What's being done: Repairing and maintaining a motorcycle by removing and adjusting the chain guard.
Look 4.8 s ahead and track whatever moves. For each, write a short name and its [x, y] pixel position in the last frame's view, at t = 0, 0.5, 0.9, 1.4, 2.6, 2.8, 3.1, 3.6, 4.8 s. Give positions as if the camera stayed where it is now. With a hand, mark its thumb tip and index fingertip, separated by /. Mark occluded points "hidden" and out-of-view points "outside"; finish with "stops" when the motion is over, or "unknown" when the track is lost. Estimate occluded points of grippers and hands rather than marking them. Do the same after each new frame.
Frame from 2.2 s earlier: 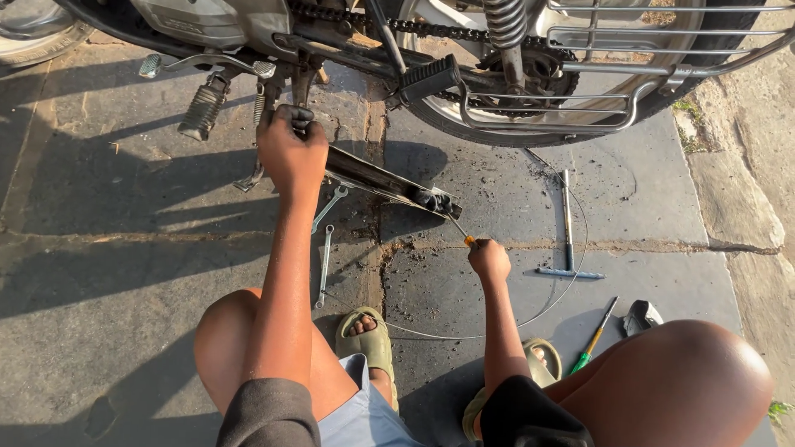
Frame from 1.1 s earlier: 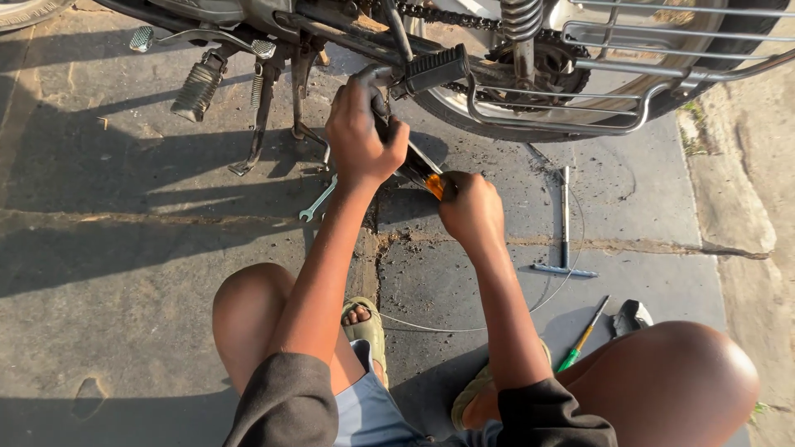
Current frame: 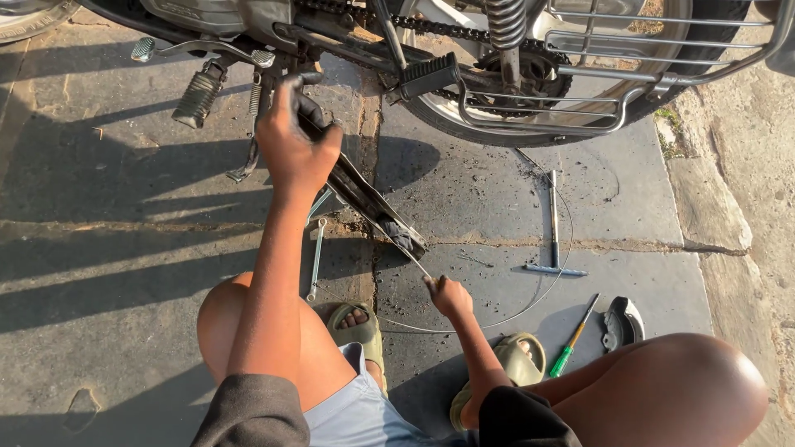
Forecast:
long metal chain guard: [354, 189] [359, 191] [353, 190] [349, 192] [413, 207] [411, 208] [406, 218] [396, 198] [385, 194]
orange-handled screwdriver: [427, 277] [425, 274] [431, 277] [419, 263] [436, 258] [429, 243] [427, 248] [437, 252] [413, 267]
dirty grey rag: [397, 233] [397, 235] [400, 237] [389, 232] [421, 246] hidden hidden hidden hidden
left hand: [327, 124]/[318, 86] [328, 125]/[317, 87] [321, 124]/[310, 90] [311, 128]/[307, 104] [401, 145]/[407, 120] [410, 139]/[413, 110] [409, 136]/[422, 115] [379, 154]/[392, 133] [330, 131]/[332, 79]
right hand: [423, 279]/[440, 287] [426, 276]/[435, 294] [431, 278]/[437, 292] [420, 261]/[432, 280] [434, 255]/[442, 270] [433, 237]/[439, 257] [440, 238]/[438, 271] [435, 250]/[445, 274] [413, 272]/[425, 289]

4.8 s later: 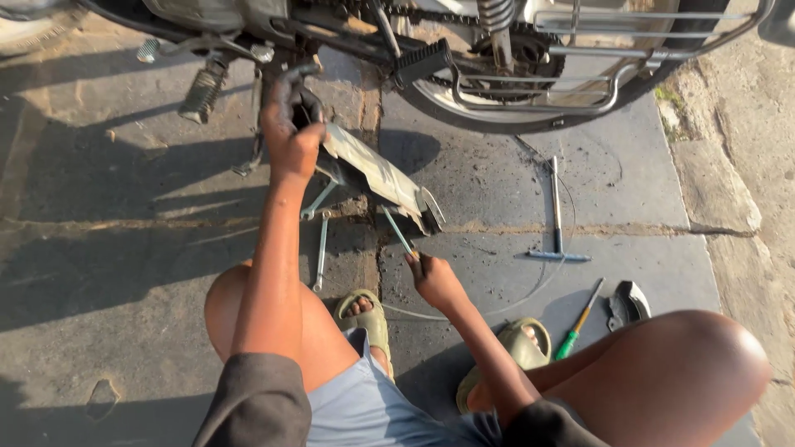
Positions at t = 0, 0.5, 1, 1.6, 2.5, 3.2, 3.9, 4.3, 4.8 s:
long metal chain guard: [373, 174] [372, 172] [370, 171] [368, 178] [364, 180] [374, 173] [361, 179] [354, 169] [341, 169]
orange-handled screwdriver: [409, 251] [407, 255] [410, 237] [374, 249] [378, 256] [406, 266] [385, 282] [376, 273] [366, 262]
dirty grey rag: hidden [368, 192] [387, 207] [352, 187] [352, 195] [344, 189] [286, 260] [262, 288] [342, 279]
left hand: [315, 114]/[314, 61] [317, 116]/[314, 64] [316, 124]/[312, 73] [310, 108]/[304, 77] [283, 112]/[305, 86] [299, 94]/[329, 71] [312, 103]/[312, 106] [308, 111]/[304, 113] [299, 98]/[292, 93]
right hand: [409, 255]/[421, 272] [408, 260]/[415, 273] [410, 239]/[414, 263] [374, 253]/[378, 262] [377, 262]/[387, 268] [408, 274]/[412, 278] [386, 293]/[400, 293] [315, 316]/[311, 310] [355, 287]/[352, 279]

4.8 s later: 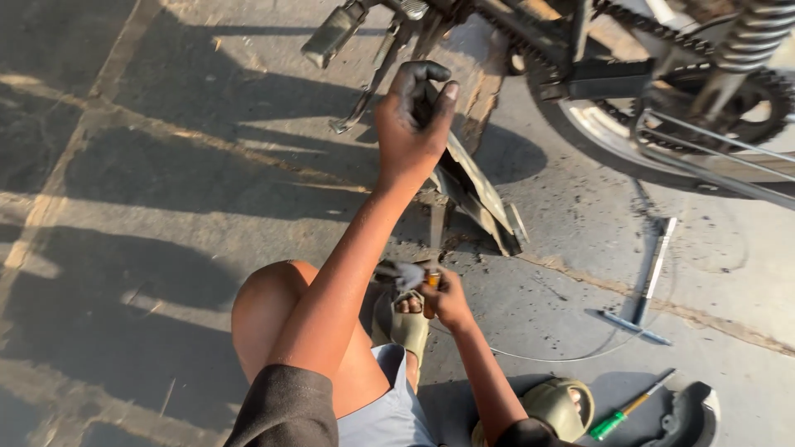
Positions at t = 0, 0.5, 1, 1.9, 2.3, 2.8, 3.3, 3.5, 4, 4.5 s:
long metal chain guard: [470, 186] [469, 171] [504, 215] [496, 202] [509, 205] [498, 205] [499, 212] [503, 217] [512, 224] [495, 203]
orange-handled screwdriver: [434, 267] [519, 247] [461, 204] [485, 241] [482, 219] [500, 260] [492, 299] [497, 282] [513, 304] [507, 290]
dirty grey rag: [402, 274] [496, 201] [453, 207] [458, 196] [466, 208] [475, 212] [475, 228] [475, 240] [509, 254] [500, 237]
left hand: [456, 90]/[449, 82] [481, 90]/[476, 86] [480, 103]/[477, 92] [480, 95]/[471, 83] [467, 99]/[483, 104] [453, 97]/[460, 104] [469, 118]/[467, 120] [476, 129]/[473, 137] [492, 141]/[486, 147] [465, 109]/[457, 113]
right hand: [414, 289]/[413, 278] [491, 237]/[506, 223] [446, 220]/[454, 173] [488, 252]/[487, 263] [483, 232]/[483, 254] [503, 268]/[501, 284] [485, 244]/[478, 273] [489, 246]/[485, 275] [504, 247]/[502, 277] [493, 234]/[489, 247]

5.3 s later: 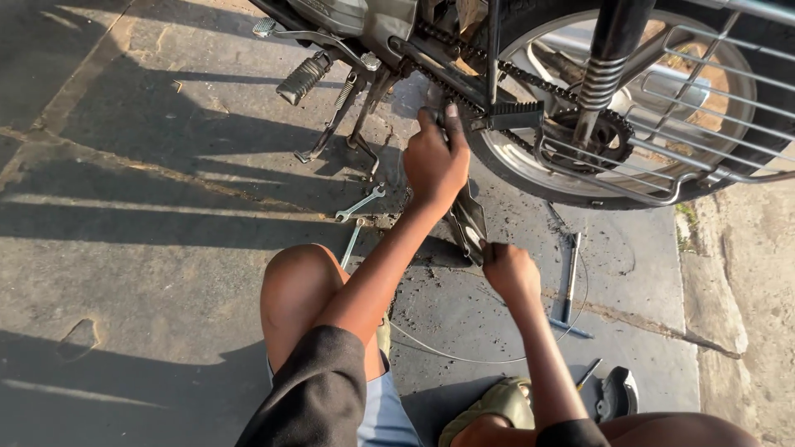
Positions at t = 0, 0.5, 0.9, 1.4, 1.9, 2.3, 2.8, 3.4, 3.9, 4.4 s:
long metal chain guard: [465, 214] [479, 207] [488, 208] [493, 222] [506, 221] [506, 224] [505, 224] [513, 221] [492, 202] [450, 189]
orange-handled screwdriver: [483, 248] [473, 272] [473, 250] [513, 231] [541, 209] [526, 212] [524, 217] [524, 222] [501, 234] [464, 273]
left hand: [455, 109]/[445, 123] [488, 86]/[468, 111] [503, 98]/[482, 116] [528, 112]/[516, 124] [546, 123]/[537, 122] [540, 125]/[528, 123] [538, 122]/[533, 114] [555, 112]/[538, 104] [526, 115]/[509, 122] [453, 93]/[442, 96]
right hand: [482, 241]/[488, 259] [474, 272]/[475, 280] [473, 248]/[479, 262] [510, 234]/[511, 241] [540, 214]/[537, 230] [527, 212]/[526, 235] [528, 214]/[527, 226] [529, 224]/[528, 228] [501, 232]/[505, 255] [463, 273]/[465, 282]

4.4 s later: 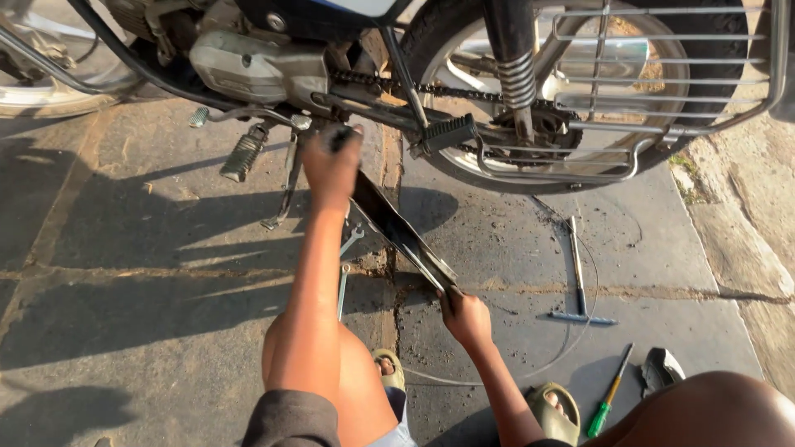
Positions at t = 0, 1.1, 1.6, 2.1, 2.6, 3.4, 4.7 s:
long metal chain guard: [390, 223] [375, 212] [391, 220] [390, 225] [388, 222] [386, 226] [378, 224]
orange-handled screwdriver: [443, 291] [414, 257] [453, 293] [439, 277] [464, 299] [467, 327] [460, 315]
dirty grey rag: [400, 233] [374, 217] [415, 245] [436, 271] [434, 265] [432, 280] [438, 278]
left hand: [362, 132]/[355, 136] [358, 135]/[355, 151] [380, 131]/[373, 152] [372, 130]/[366, 149] [364, 131]/[355, 151] [359, 133]/[351, 152] [366, 132]/[360, 153]
right hand: [441, 291]/[447, 299] [408, 258]/[411, 260] [426, 249]/[430, 266] [437, 273]/[441, 277] [461, 304]/[470, 311] [458, 326]/[470, 339] [456, 315]/[463, 328]

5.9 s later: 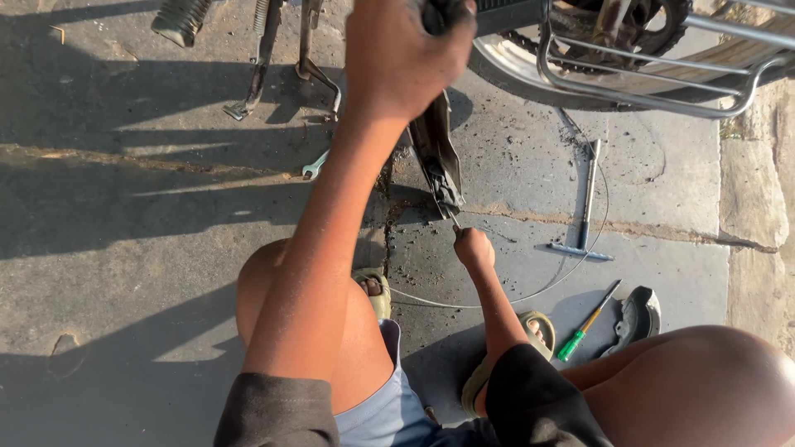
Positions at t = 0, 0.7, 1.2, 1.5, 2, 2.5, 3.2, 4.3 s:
long metal chain guard: [430, 134] [451, 129] [474, 143] [473, 148] [456, 131] [444, 130] [430, 135] [471, 125]
orange-handled screwdriver: [457, 226] [465, 195] [465, 244] [460, 247] [459, 212] [452, 206] [476, 235] [474, 244]
dirty grey rag: [441, 185] [450, 177] [455, 183] [451, 187] [451, 179] [443, 178] [452, 193] [459, 184]
left hand: [469, 2]/[457, 20] [511, 1]/[482, 17] [534, 19]/[498, 36] [522, 33]/[476, 57] outside/[441, 31] outside/[435, 23] [441, 1]/[421, 23] outside/[502, 2]
right hand: [456, 225]/[463, 241] [458, 188]/[463, 215] [452, 192]/[453, 210] [447, 195]/[447, 208] [478, 209]/[468, 202] [448, 225]/[451, 204] [483, 238]/[480, 235] [477, 256]/[482, 254]

